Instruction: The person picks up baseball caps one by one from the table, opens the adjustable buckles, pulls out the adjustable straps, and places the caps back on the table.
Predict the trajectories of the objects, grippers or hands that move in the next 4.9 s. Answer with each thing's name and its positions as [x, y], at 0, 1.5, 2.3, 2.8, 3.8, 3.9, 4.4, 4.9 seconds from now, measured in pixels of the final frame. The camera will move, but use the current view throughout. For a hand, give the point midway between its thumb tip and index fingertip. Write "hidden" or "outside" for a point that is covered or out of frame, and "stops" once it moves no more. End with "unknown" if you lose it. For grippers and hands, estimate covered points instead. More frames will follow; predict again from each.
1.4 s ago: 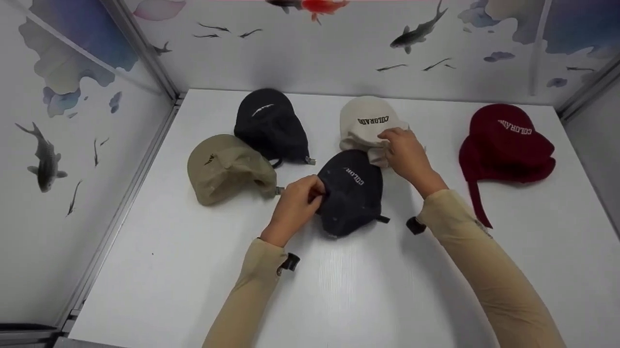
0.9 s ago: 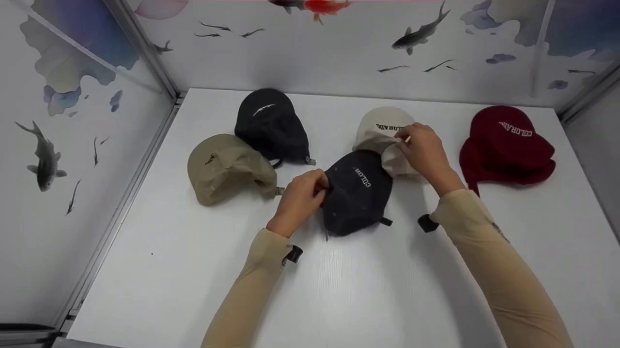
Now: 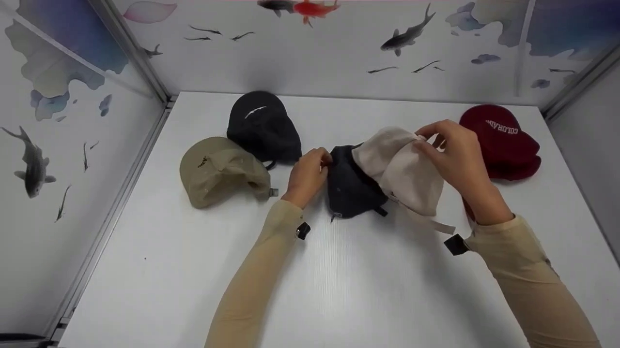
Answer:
cream Colorado baseball cap: [401, 171] [389, 197] [376, 202] [378, 191] [372, 195] [369, 194] [363, 183] [359, 182]
navy Colorado baseball cap: [352, 182] [358, 155] stops
left hand: [334, 165] [372, 209] [369, 212] [372, 207] [371, 220] [371, 222] [365, 211] [356, 209]
right hand: [420, 140] [403, 172] [390, 187] [387, 232] [385, 232] [384, 228] [374, 212] [368, 212]

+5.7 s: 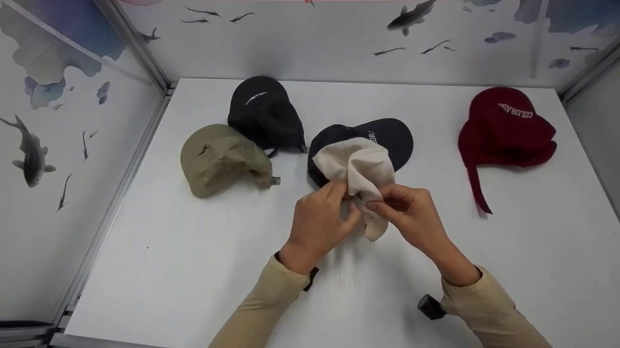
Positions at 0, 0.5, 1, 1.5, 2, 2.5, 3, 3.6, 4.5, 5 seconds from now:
cream Colorado baseball cap: [362, 171] [365, 172] [365, 175] [366, 177] [369, 175] [368, 175] [364, 177] [363, 177] [362, 184] [372, 191]
left hand: [351, 198] [359, 203] [365, 211] [372, 214] [367, 203] [368, 206] [350, 195] [364, 206] [338, 198] [347, 205]
right hand: [374, 206] [378, 205] [379, 205] [383, 210] [382, 206] [380, 207] [382, 212] [380, 211] [399, 221] [398, 187]

